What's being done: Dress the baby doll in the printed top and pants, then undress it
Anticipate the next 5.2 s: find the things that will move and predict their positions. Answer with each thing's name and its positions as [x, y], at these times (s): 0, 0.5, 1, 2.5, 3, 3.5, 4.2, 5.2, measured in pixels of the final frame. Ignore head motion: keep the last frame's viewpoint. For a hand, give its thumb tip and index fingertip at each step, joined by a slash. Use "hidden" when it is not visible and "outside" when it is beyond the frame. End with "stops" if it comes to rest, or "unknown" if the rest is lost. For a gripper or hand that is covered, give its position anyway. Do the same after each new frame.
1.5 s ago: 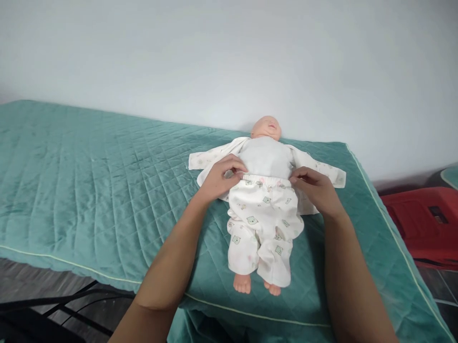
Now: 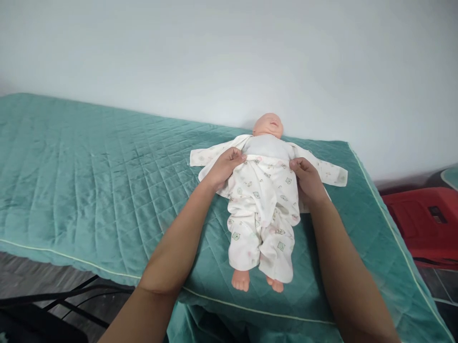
left hand: [247, 156]/[240, 160] [239, 158]/[234, 160] [237, 167]/[238, 160] [241, 168]/[245, 166] [240, 169]/[245, 164] [239, 166]/[240, 167] [247, 154]/[255, 153] [258, 148]/[252, 151]
right hand: [289, 162]/[292, 168] [300, 164]/[297, 166] [287, 180]/[291, 174] [284, 173]/[279, 169] [287, 173]/[282, 168] [281, 173]/[280, 169] [288, 158]/[287, 159] [275, 153]/[284, 163]

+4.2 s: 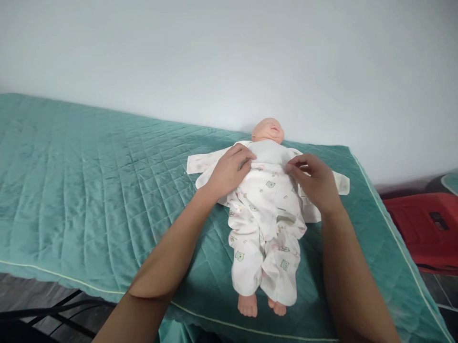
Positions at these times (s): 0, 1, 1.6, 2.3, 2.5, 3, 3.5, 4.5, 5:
white printed baby pants: [266, 218] [265, 217] [265, 216] [268, 209] [266, 209] [265, 207] [265, 208] [271, 212] [272, 213]
left hand: [247, 162]/[256, 161] [259, 155]/[252, 158] [259, 154]/[256, 156] [253, 143]/[252, 143] [254, 148]/[262, 146] [242, 164]/[249, 155] [237, 175]/[244, 172] [251, 173]/[256, 171] [247, 170]/[253, 169]
right hand: [290, 167]/[290, 167] [276, 161]/[286, 171] [280, 162]/[284, 165] [278, 148]/[284, 153] [280, 151]/[277, 151] [291, 170]/[286, 160] [290, 177]/[288, 178] [291, 177]/[289, 174] unknown

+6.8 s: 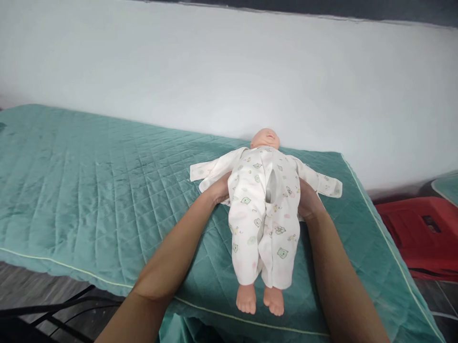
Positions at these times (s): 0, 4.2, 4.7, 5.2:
right hand: [285, 178]/[281, 175] [276, 179]/[275, 181] [281, 176]/[277, 173] [294, 169]/[292, 166]

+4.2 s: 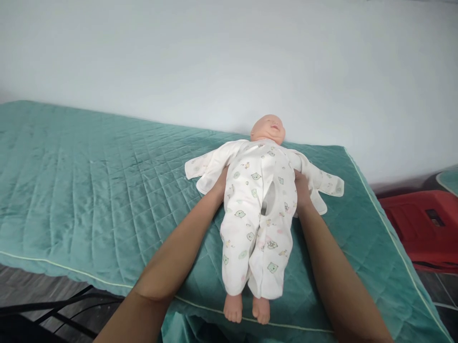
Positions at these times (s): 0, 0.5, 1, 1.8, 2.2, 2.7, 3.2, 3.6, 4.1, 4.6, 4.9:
white printed baby pants: [260, 209] [259, 205] [258, 207] [259, 207] [261, 206] [260, 207] [260, 207] [260, 206] [261, 216] [265, 217] [265, 232]
right hand: [277, 175]/[276, 176] [282, 171]/[278, 168] [296, 164]/[294, 161] [279, 157]/[282, 164] [280, 148]/[285, 155] [275, 148]/[279, 153] [275, 146]/[284, 156] [282, 152]/[278, 151] [292, 252]/[293, 235] [290, 266]/[288, 267] [298, 302]/[307, 327]

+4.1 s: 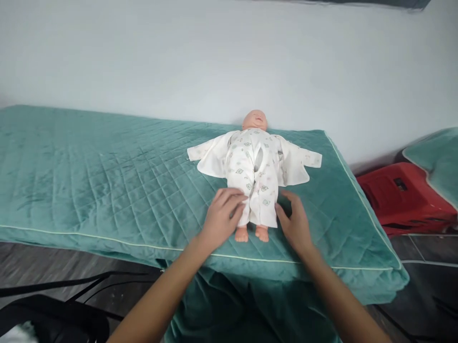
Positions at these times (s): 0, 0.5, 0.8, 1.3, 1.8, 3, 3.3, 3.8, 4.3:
left hand: [242, 204]/[249, 199] [267, 227]/[266, 219] [271, 227]/[273, 227] [259, 230]/[262, 230] [258, 239]/[262, 236] [230, 227]/[235, 224] [228, 230]/[232, 226] [221, 239]/[222, 234] [232, 234]/[236, 227]
right hand: [279, 206]/[280, 194] [278, 217]/[277, 220] [282, 229]/[288, 243] [278, 230]/[280, 238] [281, 246]/[284, 256] [248, 224]/[245, 225] [251, 222]/[244, 224] [242, 238]/[230, 233] [253, 238]/[242, 229]

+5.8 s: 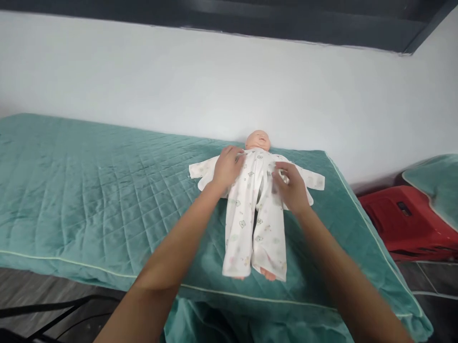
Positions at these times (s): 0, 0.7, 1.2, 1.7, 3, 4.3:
left hand: [242, 156]/[245, 155] [243, 150]/[239, 155] [242, 153]/[242, 154] [231, 194]/[228, 196] [233, 270]/[239, 265] [231, 278]/[238, 273]
right hand: [275, 173]/[276, 168] [268, 156]/[270, 162] [268, 154]/[270, 157] [255, 183]/[251, 170] [247, 275]/[232, 271] [274, 272]/[270, 269]

